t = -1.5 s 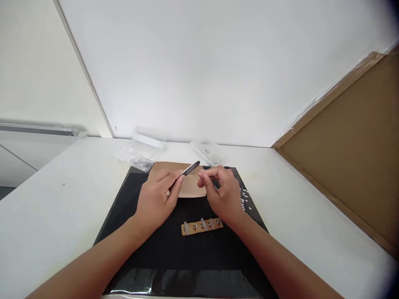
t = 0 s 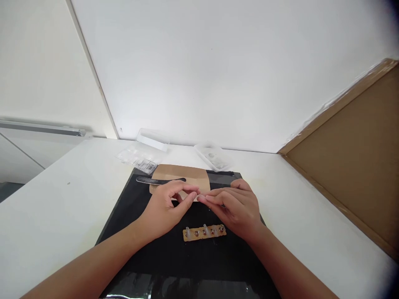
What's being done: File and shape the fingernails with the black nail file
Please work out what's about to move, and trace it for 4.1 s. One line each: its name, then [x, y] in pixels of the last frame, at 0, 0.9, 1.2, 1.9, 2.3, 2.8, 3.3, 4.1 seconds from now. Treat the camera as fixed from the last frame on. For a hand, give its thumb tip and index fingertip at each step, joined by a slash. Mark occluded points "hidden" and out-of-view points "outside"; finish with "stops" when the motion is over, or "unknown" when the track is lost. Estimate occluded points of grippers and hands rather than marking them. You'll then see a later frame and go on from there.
clear artificial nail tip: [198, 195] [203, 205] [202, 204] [204, 198] [205, 196] [205, 196] [203, 197] [203, 202]
left hand: [196, 194]/[201, 190] [202, 203]/[204, 199] [202, 200]/[200, 199] [200, 199]/[204, 193] [203, 202]/[206, 196] [202, 198]/[204, 195] [199, 199]/[201, 200] [202, 198]/[204, 200]
right hand: [205, 197]/[212, 203] [199, 207]/[210, 204] [204, 213]/[211, 200] [219, 188]/[216, 205] [215, 190]/[207, 199] [213, 194]/[204, 199] [212, 196]/[201, 197] [213, 196]/[209, 180]

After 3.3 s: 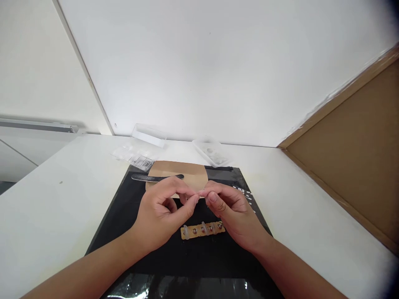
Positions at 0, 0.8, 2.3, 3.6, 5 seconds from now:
left hand: [196, 197]/[197, 199] [199, 196]/[202, 199] [191, 198]/[194, 196] [188, 192]/[191, 191] [193, 196]/[195, 195]
right hand: [209, 194]/[198, 195] [210, 194]/[207, 177] [220, 185]/[213, 181] [212, 187]/[210, 182] [206, 179]/[205, 177]

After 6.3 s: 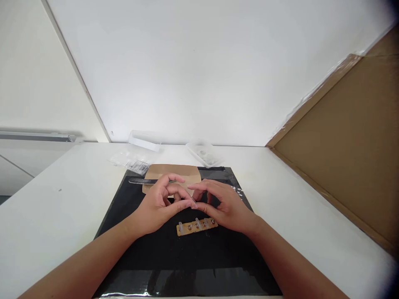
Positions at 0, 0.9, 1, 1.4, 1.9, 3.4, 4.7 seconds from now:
black nail file: [152, 181] [152, 181] [152, 181] [152, 181] [152, 181] [152, 181] [163, 181]
clear artificial nail tip: [193, 200] [210, 208] [216, 212] [217, 218] stops
left hand: [191, 200]/[184, 184] [188, 197]/[189, 201] [188, 199]/[190, 201] [187, 206]/[195, 205] [188, 211]/[197, 208] [187, 211]/[194, 208] [166, 182]/[166, 177]
right hand: [194, 207]/[187, 192] [208, 215]/[210, 207] [215, 222]/[217, 211] [216, 232]/[219, 219] [215, 231]/[218, 220] [221, 233]/[214, 214] [211, 189]/[211, 190]

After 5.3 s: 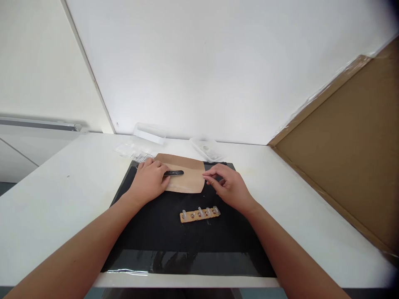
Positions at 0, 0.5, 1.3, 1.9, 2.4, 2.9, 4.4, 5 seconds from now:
black nail file: [168, 173] [178, 166] [188, 173] [191, 172] [190, 170] [191, 175] [196, 172] [195, 172]
clear artificial nail tip: [203, 175] [202, 174] [197, 171] [200, 166] [199, 166] hidden [201, 171] [202, 170]
left hand: [169, 175]/[169, 171] [179, 169]/[180, 166] [191, 176]/[194, 180] [191, 176]/[192, 182] [188, 173]/[192, 175] [190, 177]/[199, 168] [190, 180]/[194, 177] [192, 180]/[197, 171]
right hand: [207, 176]/[204, 175] [203, 175]/[203, 173] [202, 169]/[202, 175] [200, 169]/[202, 177] [201, 168]/[203, 174] [199, 173]/[203, 172] [202, 171]/[204, 176] [203, 170]/[204, 176]

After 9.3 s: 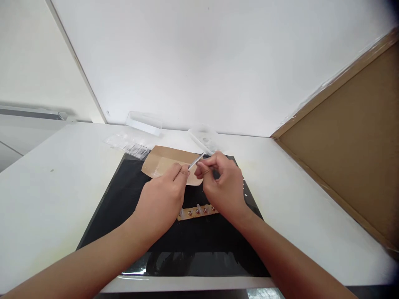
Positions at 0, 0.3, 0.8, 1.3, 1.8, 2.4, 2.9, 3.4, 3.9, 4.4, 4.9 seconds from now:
black nail file: [191, 167] [189, 169] [190, 170] [191, 168] [179, 162] [163, 155] [159, 150] [146, 161] stops
clear artificial nail tip: [197, 163] [191, 171] [195, 167] [198, 164] [189, 173] [191, 174] [193, 172] [196, 170] [195, 180] [196, 184] [196, 189]
left hand: [179, 179]/[185, 174] [181, 179]/[186, 174] [180, 181]/[186, 172] [179, 181]/[187, 172] [179, 168]/[179, 174] [164, 159]/[164, 148] [160, 153]/[162, 148] [174, 162]/[180, 160] [192, 178]/[200, 178] [194, 181]/[201, 178] [195, 185]/[197, 180]
right hand: [197, 165]/[198, 174] [196, 166]/[198, 175] [196, 167]/[198, 176] [196, 168]/[198, 176] [192, 172]/[195, 177] [193, 174]/[197, 178] [195, 173]/[199, 176] [199, 171]/[203, 172] [200, 180]/[202, 185] [199, 187]/[202, 192] [190, 195]/[198, 179]

